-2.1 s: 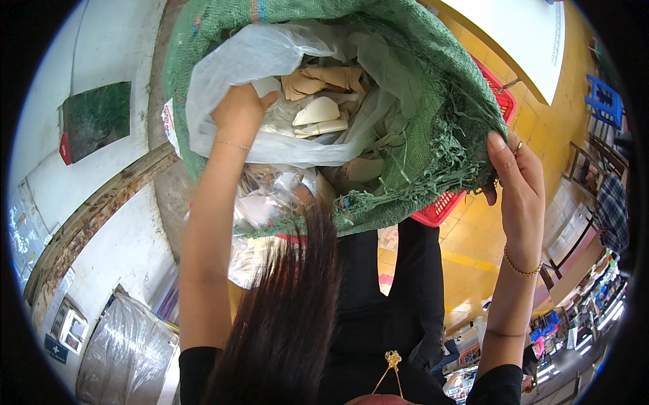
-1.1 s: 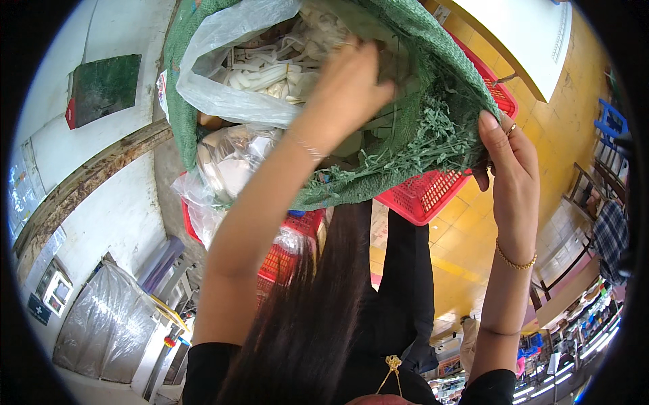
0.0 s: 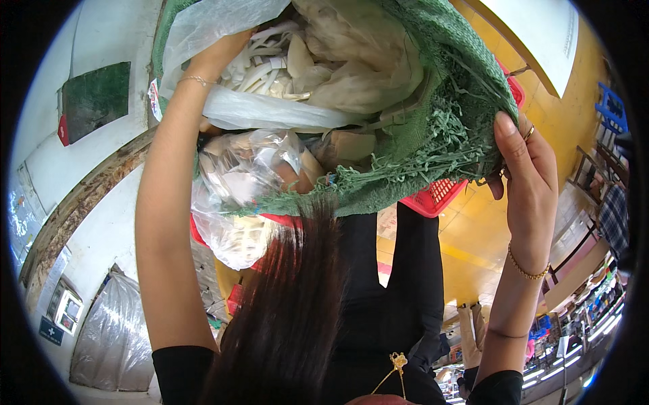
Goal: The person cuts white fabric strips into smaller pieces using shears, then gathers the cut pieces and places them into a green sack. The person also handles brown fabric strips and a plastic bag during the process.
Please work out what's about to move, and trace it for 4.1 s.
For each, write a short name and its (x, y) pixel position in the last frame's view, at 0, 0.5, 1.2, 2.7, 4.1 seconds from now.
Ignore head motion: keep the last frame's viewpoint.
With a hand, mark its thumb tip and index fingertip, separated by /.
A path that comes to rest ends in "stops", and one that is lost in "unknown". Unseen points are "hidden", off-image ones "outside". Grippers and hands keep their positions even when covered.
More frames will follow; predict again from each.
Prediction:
green woven sack: (426, 116) (423, 114) (427, 116) (354, 138) (227, 34)
large white plastic bag of fabric pieces: (294, 66) (301, 75) (301, 71) (276, 76) (276, 76)
left hand: (256, 27)/(258, 2) (273, 123)/(266, 109) (268, 98)/(274, 70) (232, 44)/(224, 1) (223, 128)/(196, 100)
right hand: (500, 112)/(479, 129) (492, 121)/(468, 133) (488, 125)/(460, 131) (452, 120)/(458, 132) (335, 114)/(307, 72)

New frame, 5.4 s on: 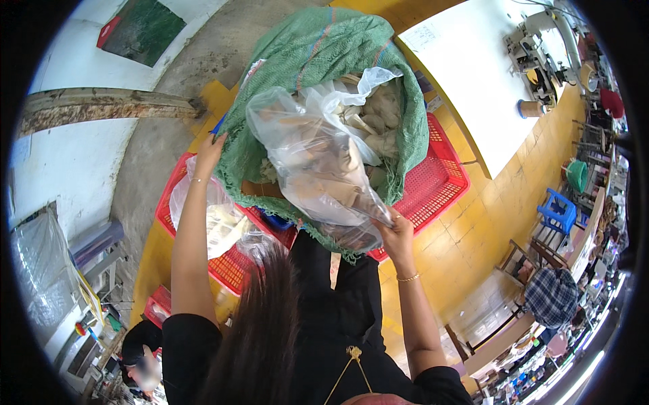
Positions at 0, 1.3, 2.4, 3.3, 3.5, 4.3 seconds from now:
green woven sack: (319, 71) (324, 156) (324, 156) (324, 156) (338, 147) (354, 105)
large white plastic bag of fabric pieces: (365, 111) (365, 111) (365, 111) (365, 111) (361, 116) (341, 114)
clear plastic bag of brown and white pieces: (319, 167) (449, 385) (392, 231) (413, 252) stops
left hand: (227, 133)/(221, 132) (321, 342)/(348, 344) (355, 245)/(353, 242) (342, 110)/(320, 93) (311, 91)/(306, 88) (310, 88)/(311, 98)
right hand: (372, 220)/(374, 205) (442, 221)/(415, 182) (401, 252)/(405, 250) (377, 150)/(380, 140) (425, 143)/(446, 147) (339, 121)/(348, 111)

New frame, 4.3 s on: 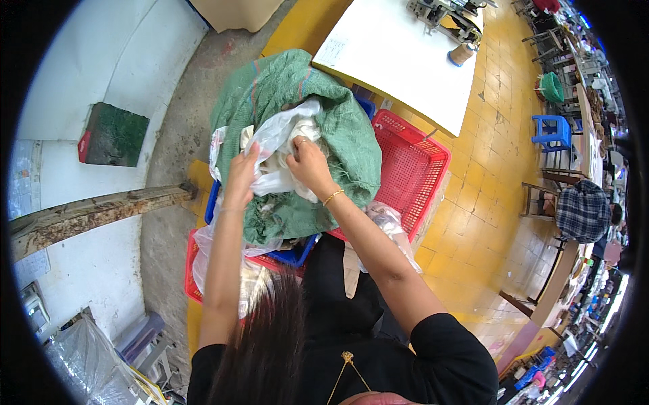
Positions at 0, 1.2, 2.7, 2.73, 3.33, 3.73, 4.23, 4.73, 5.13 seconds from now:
large white plastic bag of fabric pieces: (287, 150) (313, 226) (307, 247) (305, 248) (371, 248) (455, 202) (422, 200) (443, 215) (442, 214)
left hand: (253, 142)/(260, 148) (284, 334)/(278, 337) (252, 320)/(245, 321) (243, 309)/(238, 315) (247, 269)/(333, 222) (525, 147)/(521, 152) (476, 229)/(475, 215) (497, 263)/(499, 248) (498, 271)/(501, 257)
right hand: (290, 155)/(294, 144) (357, 237)/(357, 230) (378, 253)/(375, 243) (382, 249)/(378, 241) (470, 224)/(458, 218) (495, 215)/(488, 207) (469, 197)/(464, 194) (493, 207)/(489, 205) (494, 204)/(490, 203)

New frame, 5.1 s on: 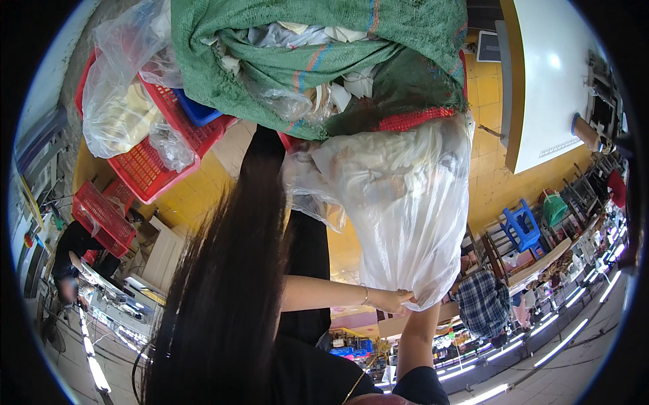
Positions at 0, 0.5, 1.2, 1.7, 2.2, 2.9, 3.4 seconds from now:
green woven sack: (319, 56) (319, 56) (319, 56) outside (306, 17) (320, 13) (312, 21)
large white plastic bag of fabric pieces: (401, 197) (419, 164) (398, 122) (394, 125) (416, 151) (416, 152) (429, 157)
clear plastic bag of brown strips: (292, 103) (292, 103) (292, 103) (292, 103) (292, 103) (307, 104) (233, 85)
left hand: (403, 316)/(415, 304) (458, 263)/(471, 242) (313, 16)/outside outside (297, 110)/(306, 95) (232, 114)/(234, 109) (101, 105)/(101, 95)
right hand: (452, 247)/(449, 240) (471, 208)/(469, 199) (455, 166)/(461, 156) (363, 142)/(373, 111) (434, 199)/(429, 187) (424, 200)/(419, 189) (448, 210)/(444, 199)

